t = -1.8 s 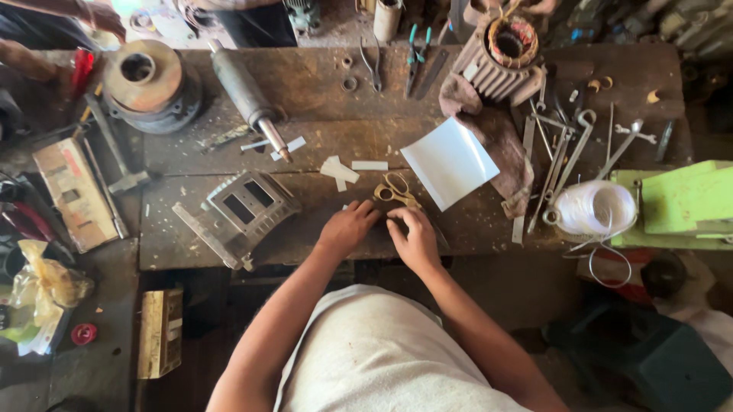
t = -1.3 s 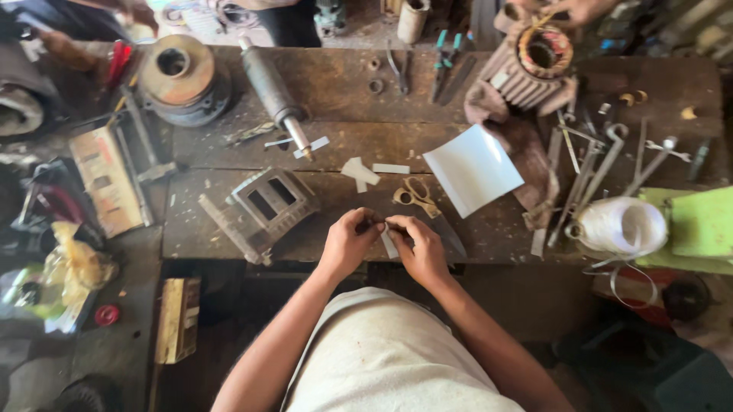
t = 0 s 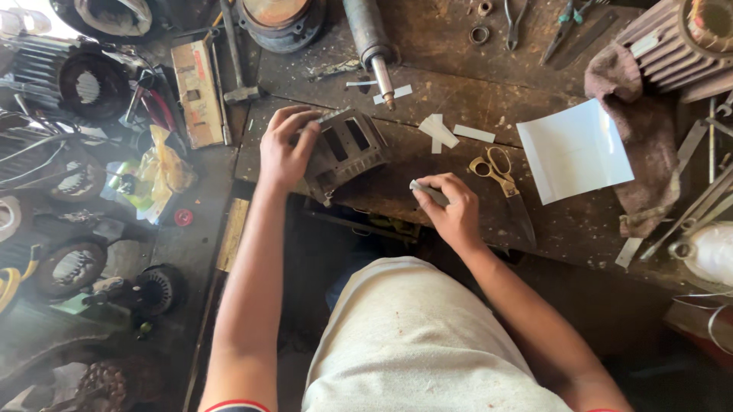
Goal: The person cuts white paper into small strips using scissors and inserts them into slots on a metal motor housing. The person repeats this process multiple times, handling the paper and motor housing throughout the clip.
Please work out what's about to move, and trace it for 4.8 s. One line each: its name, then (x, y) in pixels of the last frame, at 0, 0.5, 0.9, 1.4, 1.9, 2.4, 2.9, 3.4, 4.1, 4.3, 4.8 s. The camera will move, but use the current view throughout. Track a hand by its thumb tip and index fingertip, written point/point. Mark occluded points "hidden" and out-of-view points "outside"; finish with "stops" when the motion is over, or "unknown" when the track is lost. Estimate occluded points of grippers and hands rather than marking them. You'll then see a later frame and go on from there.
grey finned metal motor housing: (339, 152) (334, 149) (339, 151) (338, 149) (329, 151) (327, 154) (328, 152) (335, 146) (335, 135) (332, 144) (343, 149)
small white paper strip: (426, 190) (375, 167) (370, 171) (374, 170) (378, 163) (382, 166) (375, 167) hidden hidden hidden hidden
small white paper strip: (436, 140) (436, 140) (436, 140) (436, 140) (436, 140) (436, 140) (436, 140) (438, 148) (439, 186) stops
small white paper strip: (436, 130) (436, 130) (436, 130) (436, 130) (436, 130) (436, 130) (436, 130) (436, 130) (433, 184) (434, 190) (434, 190)
left hand: (319, 122)/(317, 108) (307, 138)/(305, 128) (312, 140)/(308, 127) (313, 139)/(308, 125) (272, 133)/(305, 145) (298, 162)/(298, 147) (291, 147)/(309, 159) (304, 167)/(298, 152) (366, 193)/(304, 159) (364, 197)/(302, 163) (352, 220)/(320, 143)
right hand: (416, 190)/(422, 181) (370, 169)/(371, 161) (364, 167)/(368, 159) (367, 172)/(372, 162) (372, 167)/(377, 161) (374, 169)/(377, 160) (377, 181)/(370, 164) (439, 169)/(444, 155) (444, 210)/(446, 205) (442, 207)/(446, 204) (445, 213)/(448, 210)

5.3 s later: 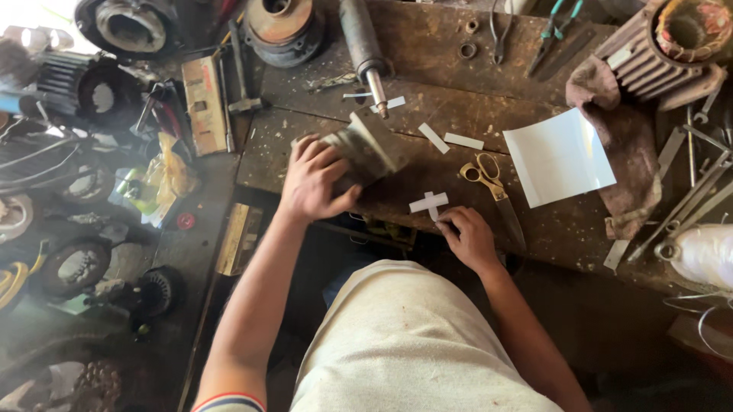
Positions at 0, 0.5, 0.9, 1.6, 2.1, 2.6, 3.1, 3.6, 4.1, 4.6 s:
grey finned metal motor housing: (359, 159) (338, 155) (340, 151) (347, 159) stops
small white paper strip: (432, 207) (439, 209) (420, 202) (409, 223) (406, 240) (412, 250) (401, 254) (399, 242) (398, 239) (415, 252)
small white paper strip: (428, 203) (431, 200) (422, 188) (453, 189) stops
small white paper strip: hidden hidden (425, 192) (451, 155) stops
left hand: (356, 189)/(344, 166) (361, 162)/(346, 158) (351, 170)/(340, 161) (409, 228)/(408, 216) (408, 238)/(409, 230) (403, 262)/(401, 245) (397, 258)/(398, 243) (391, 250)/(392, 234) (396, 242)/(395, 235) (415, 245)/(414, 237)
right hand: (439, 226)/(442, 222) (457, 209)/(460, 203) (440, 197)/(443, 189) (426, 217)/(431, 209) (422, 247)/(424, 235) (435, 243)/(443, 233) (432, 243)/(437, 236) (422, 238)/(432, 225) (413, 250)/(417, 244) (442, 243)/(448, 235)

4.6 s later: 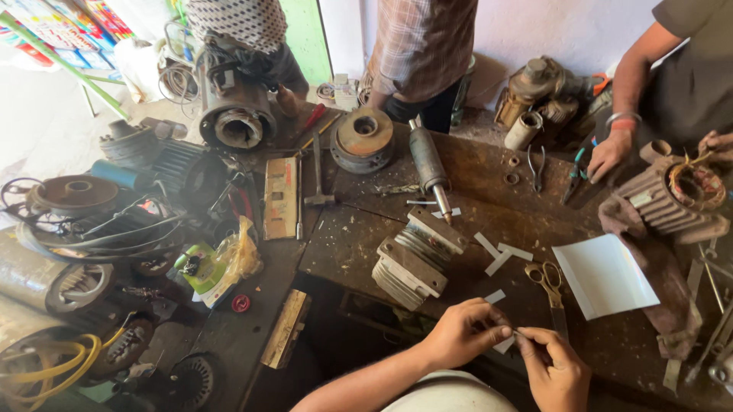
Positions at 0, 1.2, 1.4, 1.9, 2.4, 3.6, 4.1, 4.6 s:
brass-handled scissors: (554, 298) (537, 306) (536, 302) (522, 314) (544, 318) (547, 313) (541, 304) (502, 297)
small white paper strip: (506, 341) (480, 302) (476, 300) hidden hidden hidden (476, 303) (480, 300)
left hand: (505, 334)/(501, 327) (509, 315)/(518, 295) (504, 315)/(514, 296) (498, 320)/(501, 309) (505, 315)/(514, 311) (506, 328)/(513, 315) (505, 318)/(519, 298) (490, 307)/(490, 300)
right hand: (520, 335)/(525, 328) (531, 301)/(538, 302) (534, 296)/(536, 292) (525, 314)/(526, 303) (526, 304)/(532, 302) (538, 307)/(547, 305) (530, 299)/(536, 293) (506, 288)/(504, 281)

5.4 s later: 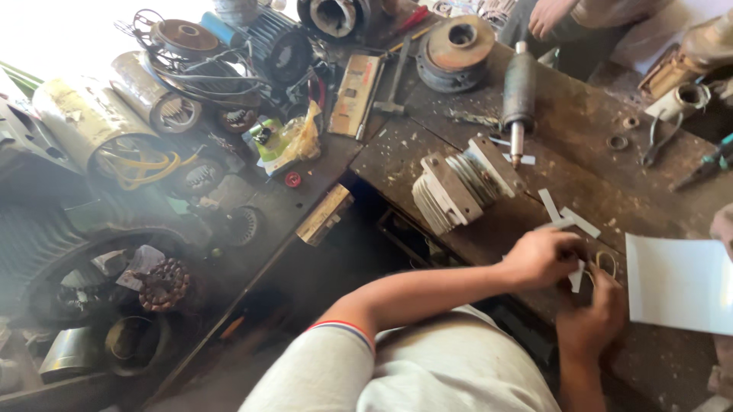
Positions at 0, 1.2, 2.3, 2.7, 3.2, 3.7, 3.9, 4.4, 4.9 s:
grey finned metal motor housing: (463, 187) (495, 194) (506, 190) (511, 189) (513, 187) (510, 193) stops
small white paper strip: (576, 275) (489, 231) (493, 229) (495, 230) hidden hidden hidden hidden hidden
small white paper strip: (590, 275) (590, 275) (590, 275) (590, 275) (590, 275) (534, 277) (539, 283) (577, 304) (584, 306)
left hand: (573, 266)/(579, 255) (520, 178)/(520, 172) (522, 178)/(518, 173) (521, 178)/(518, 173) (519, 175)/(515, 171) (513, 246)/(524, 241) (564, 291)/(575, 273) (576, 311)/(582, 305) (582, 327)/(585, 310)
right hand: (567, 283)/(590, 276) (483, 229)/(488, 225) (484, 230)/(493, 223) (486, 228)/(492, 224) (494, 241)/(496, 230) (550, 290)/(553, 282) (577, 291)/(585, 284) (588, 324)/(600, 321) (598, 319)/(608, 314)

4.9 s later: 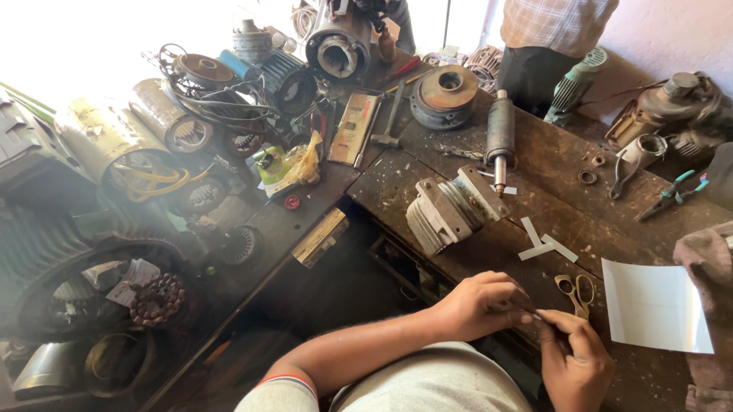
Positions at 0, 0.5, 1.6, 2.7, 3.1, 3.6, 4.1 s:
brass-handled scissors: (581, 309) (581, 309) (581, 309) (608, 340) (591, 331) (593, 327) (601, 327)
small white paper strip: (531, 315) (522, 321) (535, 325) (540, 310) (553, 300) (560, 304) (550, 302)
left hand: (523, 322)/(525, 306) (514, 334)/(530, 303) (536, 322)/(540, 308) (550, 342)/(550, 337) (539, 323)/(566, 312) (542, 325)/(569, 314) (548, 328)/(560, 323)
right hand: (539, 318)/(547, 313) (534, 318)/(544, 313) (550, 322)/(559, 327) (606, 339)/(632, 329) (581, 327)/(593, 327) (581, 315)/(591, 314) (584, 316)/(592, 312)

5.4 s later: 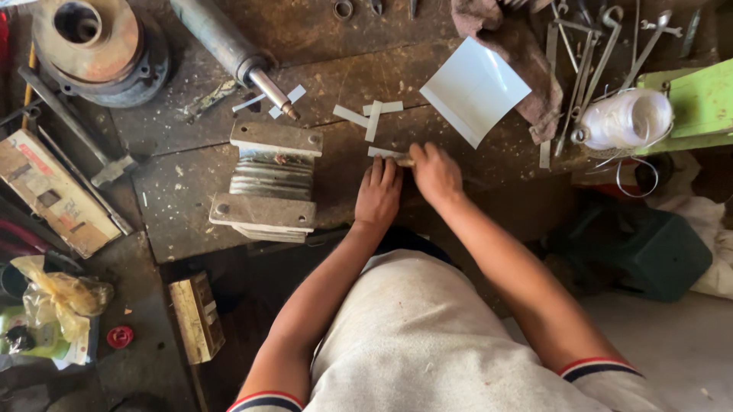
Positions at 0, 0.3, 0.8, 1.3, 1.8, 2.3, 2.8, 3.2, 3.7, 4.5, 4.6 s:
grey finned metal motor housing: (270, 181) (270, 181) (270, 181) (270, 181) (270, 181) (280, 172) stops
brass-handled scissors: (417, 162) (420, 157) (421, 151) (452, 136) stops
small white paper strip: (386, 153) (387, 155) (379, 164) (399, 165) (380, 181) (324, 194) (325, 197) (328, 196) (325, 195) (330, 195) (333, 194)
left hand: (395, 186)/(397, 164) (397, 190)/(401, 164) (393, 192)/(399, 181) (392, 166)/(387, 152) (364, 182)/(359, 174) (279, 148)/(271, 139) (284, 150)/(278, 145) (282, 150)/(278, 150) stops
right hand: (417, 160)/(416, 153) (414, 158)/(418, 152) (409, 150)/(418, 146) (404, 176)/(409, 153) (369, 187)/(372, 168) (314, 203)/(315, 186) (313, 202)/(318, 189) (318, 200)/(323, 192) (320, 201)/(319, 188) (322, 201)/(328, 191) (324, 198)/(329, 188)

